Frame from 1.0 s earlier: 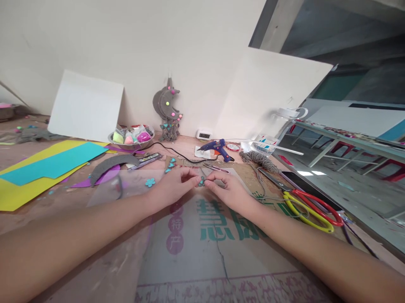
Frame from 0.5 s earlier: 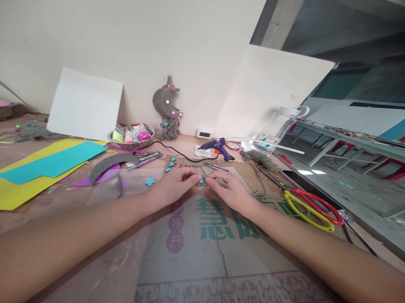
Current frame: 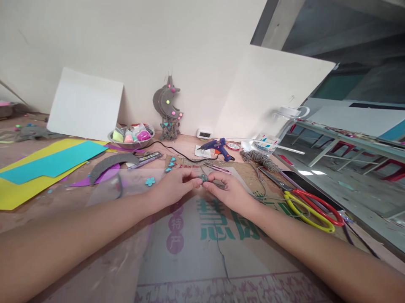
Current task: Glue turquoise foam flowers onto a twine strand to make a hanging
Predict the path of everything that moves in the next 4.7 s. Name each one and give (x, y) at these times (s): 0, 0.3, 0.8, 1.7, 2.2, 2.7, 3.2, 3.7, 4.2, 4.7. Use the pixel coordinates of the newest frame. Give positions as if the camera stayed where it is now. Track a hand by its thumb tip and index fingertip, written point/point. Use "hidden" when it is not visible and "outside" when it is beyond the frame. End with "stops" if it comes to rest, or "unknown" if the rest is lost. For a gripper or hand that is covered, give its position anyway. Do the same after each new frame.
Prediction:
metal thread snips: (216, 168) (216, 168) (216, 168) (220, 161) (219, 176) (221, 177) (215, 173) (214, 178) (211, 180) (210, 179)
left hand: (202, 180)/(197, 188) (200, 179)/(199, 185) (200, 181)/(197, 188) (199, 174)/(195, 185) (198, 175)/(196, 185) (201, 179)/(198, 188) (195, 178)/(193, 185) stops
right hand: (205, 183)/(208, 190) (205, 184)/(208, 191) (207, 180)/(207, 188) (230, 166)/(221, 160) (209, 177)/(207, 176) (208, 179)/(209, 185) (219, 177)/(213, 167) (216, 182)/(214, 178) (213, 186)/(211, 177) (213, 185)/(211, 178)

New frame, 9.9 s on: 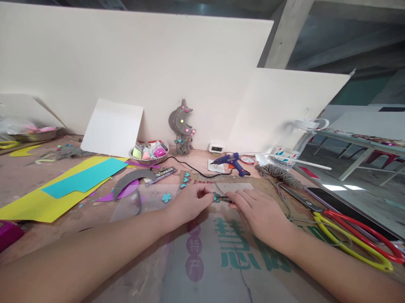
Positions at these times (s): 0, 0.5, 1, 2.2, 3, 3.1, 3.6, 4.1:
metal thread snips: (225, 199) (225, 199) (227, 199) (233, 198) stops
right hand: (233, 205)/(229, 196) (232, 206)/(228, 197) (233, 205)/(229, 197) (222, 200)/(229, 209) (222, 200)/(230, 211) (223, 199)/(230, 210) (224, 199)/(228, 209) (224, 199)/(228, 206)

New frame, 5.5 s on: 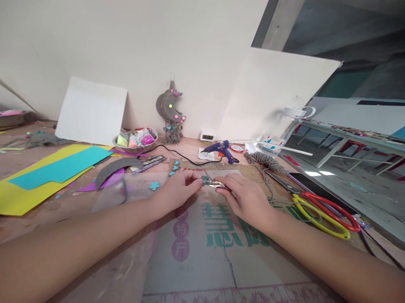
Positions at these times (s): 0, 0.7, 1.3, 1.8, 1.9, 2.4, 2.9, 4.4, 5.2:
turquoise foam flower with twine center: (205, 180) (205, 180) (206, 181) (206, 180) (206, 180) (200, 172) (202, 172) (211, 184) (210, 185)
metal thread snips: (216, 184) (215, 184) (215, 184) (216, 184) (217, 183) (212, 187) (214, 188) (227, 181) (225, 183)
left hand: (202, 181)/(198, 189) (202, 181)/(199, 191) (202, 181)/(199, 191) (202, 181)/(199, 190) (202, 182)/(198, 190) (203, 172)/(200, 177) (201, 174)/(197, 180) (206, 186)/(203, 193) (204, 187)/(202, 193)
right hand: (220, 190)/(216, 182) (218, 189)/(215, 184) (218, 189)/(215, 184) (220, 191)/(215, 182) (221, 188)/(217, 181) (217, 193)/(212, 185) (217, 192)/(212, 186) (216, 183)/(220, 192) (213, 186)/(215, 192)

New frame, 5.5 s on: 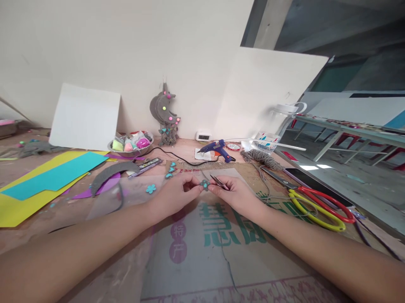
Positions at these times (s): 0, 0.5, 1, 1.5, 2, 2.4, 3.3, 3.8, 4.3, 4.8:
turquoise foam flower with twine center: (205, 184) (205, 188) (205, 188) (205, 185) (203, 185) (203, 185) (205, 190) (205, 190) (210, 197) (176, 162)
metal thread snips: (220, 183) (219, 182) (218, 181) (220, 180) (224, 180) (221, 188) (219, 185) (219, 186) (217, 173) (217, 173)
left hand: (201, 187)/(198, 194) (202, 189)/(198, 195) (203, 190)/(199, 195) (202, 185)/(199, 193) (201, 183)/(198, 191) (200, 182)/(198, 192) (202, 184)/(201, 194) (201, 183)/(201, 196) (206, 197)/(203, 204) (171, 162)/(168, 168)
right hand: (208, 187)/(213, 194) (209, 186)/(213, 194) (208, 187)/(212, 194) (208, 184)/(209, 190) (211, 180)/(211, 182) (209, 189)/(206, 186) (209, 186)/(212, 198) (208, 186)/(212, 198) (215, 176)/(212, 171) (214, 176)/(211, 169)

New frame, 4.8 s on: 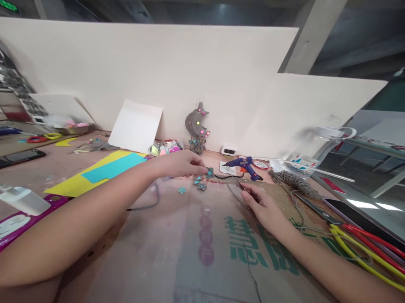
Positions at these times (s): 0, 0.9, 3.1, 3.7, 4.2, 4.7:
turquoise foam flower with twine center: (209, 173) (199, 175) hidden hidden hidden hidden
metal thread snips: (244, 189) (242, 192) (190, 195) stops
plain turquoise foam flower: (182, 190) (186, 187) hidden (194, 199) (194, 199) (194, 187)
left hand: (208, 172)/(202, 177) (184, 191)/(184, 187) unknown
right hand: (242, 192)/(238, 184) (239, 195)/(236, 187) (249, 195)/(239, 186) (258, 215)/(239, 205) (257, 283)/(224, 246) (225, 225)/(216, 197)

